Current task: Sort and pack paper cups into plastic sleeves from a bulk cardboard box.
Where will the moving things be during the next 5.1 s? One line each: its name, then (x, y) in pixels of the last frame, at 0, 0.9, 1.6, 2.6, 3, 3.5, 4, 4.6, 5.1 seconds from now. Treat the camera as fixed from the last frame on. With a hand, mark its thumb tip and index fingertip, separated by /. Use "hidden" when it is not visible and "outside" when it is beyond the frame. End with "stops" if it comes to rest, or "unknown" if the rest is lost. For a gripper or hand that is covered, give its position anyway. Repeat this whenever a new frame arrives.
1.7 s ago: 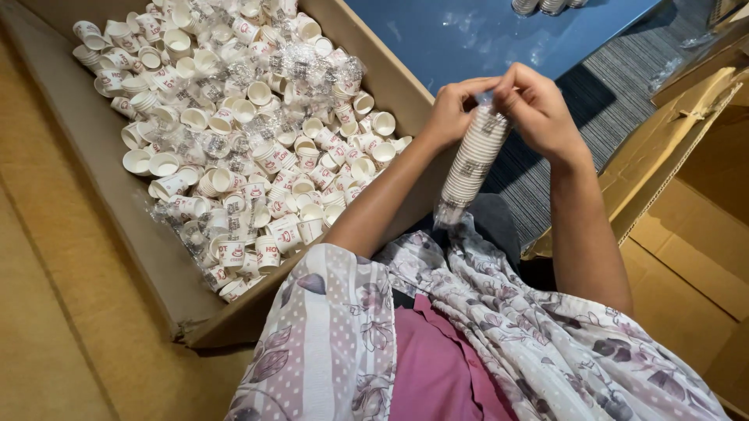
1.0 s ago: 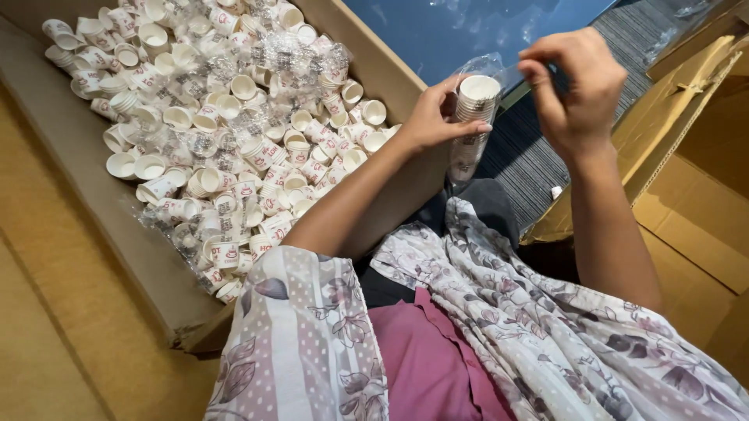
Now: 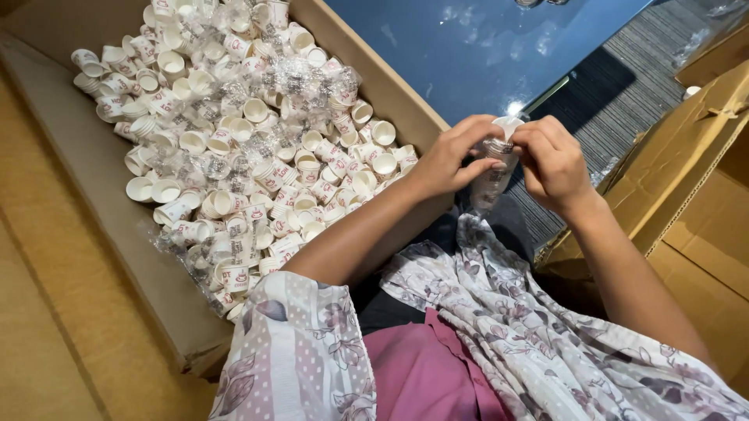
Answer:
sleeved stack of paper cups: (493, 166) (498, 208) (478, 219) (504, 133) (528, 116) (581, 108) outside outside outside
left hand: (499, 164)/(503, 133) (503, 197)/(510, 175) (495, 206)/(506, 183) (479, 125)/(466, 123) (453, 106)/(468, 120) (482, 124)/(483, 121) (491, 128)/(488, 118) (492, 119)/(491, 115) (431, 133)/(436, 130)
right hand: (523, 151)/(516, 139) (514, 160)/(513, 158) (503, 177)/(501, 172) (559, 131)/(543, 110) (555, 131)/(568, 105) (534, 129)/(543, 110) outside (562, 13)/outside (507, 49)/(509, 26)

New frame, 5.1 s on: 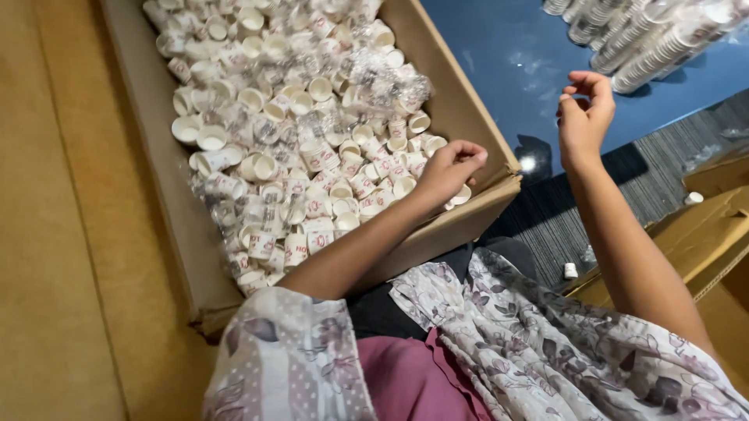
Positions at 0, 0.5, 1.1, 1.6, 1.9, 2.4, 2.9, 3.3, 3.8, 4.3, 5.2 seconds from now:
stack of white paper cups: hidden hidden hidden hidden hidden hidden hidden hidden (319, 179) (318, 164) (302, 121)
left hand: (478, 152)/(481, 150) (252, 116)/(254, 111) (258, 124)/(262, 122) (225, 112)/(232, 111) (218, 109)/(224, 105) (217, 110)/(226, 107) (217, 111)/(226, 107) (234, 108)/(241, 107) (327, 191)/(323, 158) (326, 176)/(310, 173) (284, 112)/(315, 126)
right hand: (563, 97)/(573, 78) (356, 123)/(344, 120) (277, 76)/(288, 83) (297, 150)/(301, 153) (340, 184)/(330, 197) (281, 81)/(271, 59) (238, 97)/(266, 107) (293, 141)/(306, 145) (353, 185)/(348, 173) (377, 163)/(357, 137) (295, 114)/(285, 78)

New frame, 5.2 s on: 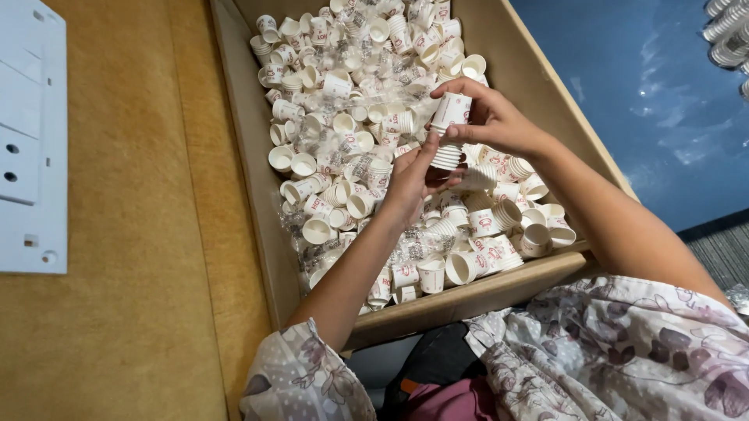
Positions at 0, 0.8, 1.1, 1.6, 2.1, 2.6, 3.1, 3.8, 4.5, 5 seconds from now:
stack of white paper cups: (446, 143) (435, 148) (439, 153) (450, 149) (437, 152) (444, 156) (457, 174) (449, 149) (479, 161) (457, 146)
left hand: (429, 133)/(450, 147) (425, 129)/(442, 140) (427, 133)/(447, 144) (446, 143)/(458, 157) (445, 142)/(440, 136) (453, 148)/(449, 143) (470, 169)/(446, 134) (450, 147)/(431, 115) (478, 170)/(475, 129) (454, 152)/(437, 118)
right hand: (448, 137)/(437, 100) (470, 190)/(469, 161) (469, 159)/(456, 136) (464, 124)/(450, 90) (457, 163)/(459, 136) (471, 106)/(477, 77) (472, 130)/(449, 109) (466, 142)/(470, 125) (481, 99)/(489, 87) (499, 101)/(491, 86)

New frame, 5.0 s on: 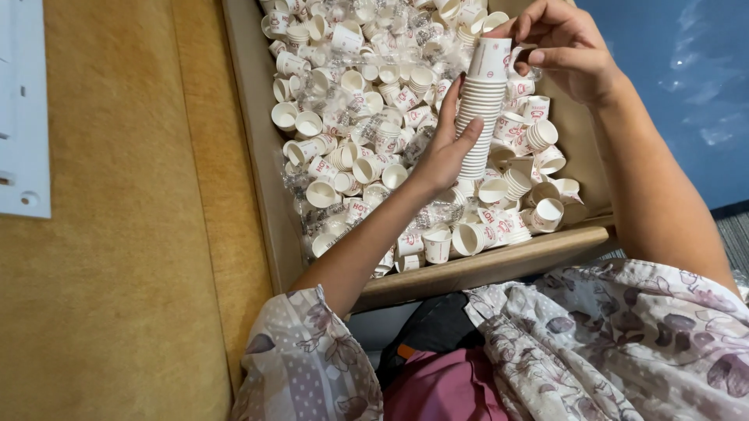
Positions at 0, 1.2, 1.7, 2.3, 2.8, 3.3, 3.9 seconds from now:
stack of white paper cups: (481, 109) (488, 115) (477, 104) (480, 112) (477, 109) (480, 107) (480, 86)
left hand: (478, 115)/(462, 77) (483, 135)/(475, 86) (476, 126)/(451, 93) (480, 131)/(461, 98) (478, 127)/(462, 76) (481, 126)/(458, 87) (483, 121)/(451, 80)
right hand: (537, 56)/(530, 38) (549, 27)/(549, 45) (515, 71)/(514, 80) (524, 120)/(525, 103) (498, 61)/(510, 61) (536, 45)/(531, 46) (477, 153)/(454, 96)

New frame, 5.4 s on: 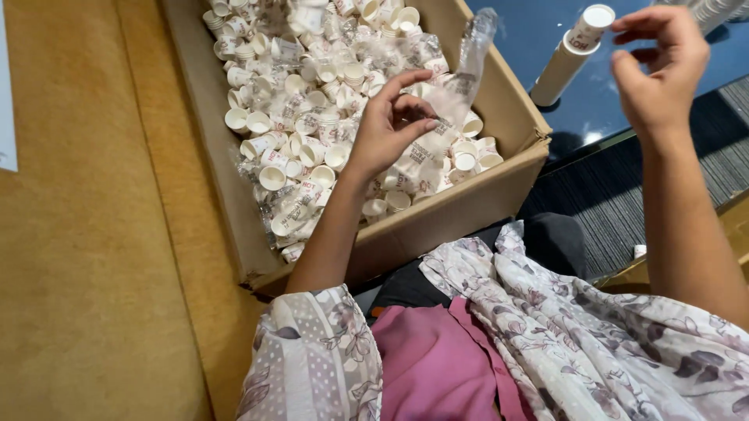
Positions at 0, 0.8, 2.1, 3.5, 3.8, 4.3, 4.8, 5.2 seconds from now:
stack of white paper cups: (569, 58) (569, 58) (592, 71) (615, 76) (575, 118) (597, 146) (607, 136) (608, 146)
clear printed plastic sleeve: (456, 91) (579, 70) (733, 73) (615, 76) (576, 118) (598, 145) (610, 132) (608, 145)
left hand: (435, 126)/(429, 75) (460, 111)/(457, 105) (598, 53)/(613, 24) (589, 115)/(598, 98) (613, 113)/(635, 82) (581, 88)/(611, 114) (616, 138)/(607, 79) (619, 143)/(619, 106)
right hand: (617, 50)/(629, 29) (692, 18)/(685, 33) (667, 18)/(653, 38) (669, 70)/(642, 73) (679, 85)/(640, 91) (607, 138)/(620, 130) (726, 85)/(732, 90) (629, 116)/(640, 109)

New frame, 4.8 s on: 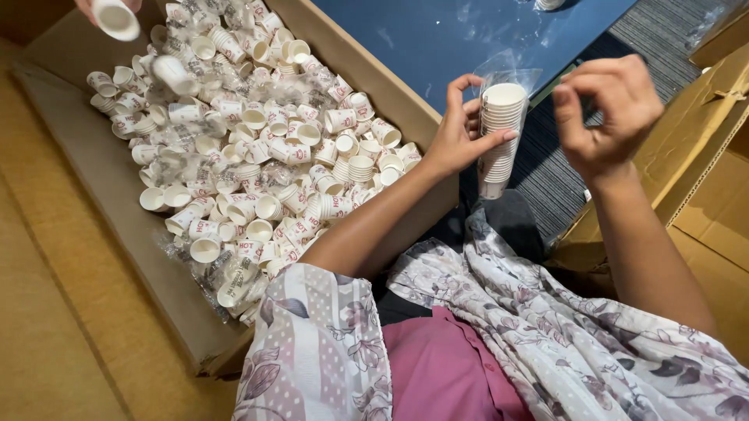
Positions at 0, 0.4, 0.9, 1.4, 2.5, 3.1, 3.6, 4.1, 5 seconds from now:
stack of white paper cups: (500, 138) (500, 150) (525, 170) (521, 161) (553, 97) outside outside outside hidden
clear printed plastic sleeve: (501, 133) (500, 150) (525, 169) (521, 161) (555, 97) outside outside outside hidden
left hand: (510, 135)/(484, 83) (513, 140)/(501, 107) (504, 119)/(506, 126) (496, 102)/(502, 93) (469, 87)/(493, 88) (493, 88)/(497, 78) (503, 98)/(506, 89) (513, 100)/(518, 91) (254, 188)/(275, 191)
right hand: (569, 79)/(577, 81) (510, 117)/(516, 109) (532, 105)/(520, 104) (548, 94)/(526, 100) (501, 135)/(513, 96) (656, 10)/(647, 8) (584, 5)/outside (581, 24)/outside (358, 176)/(344, 170)

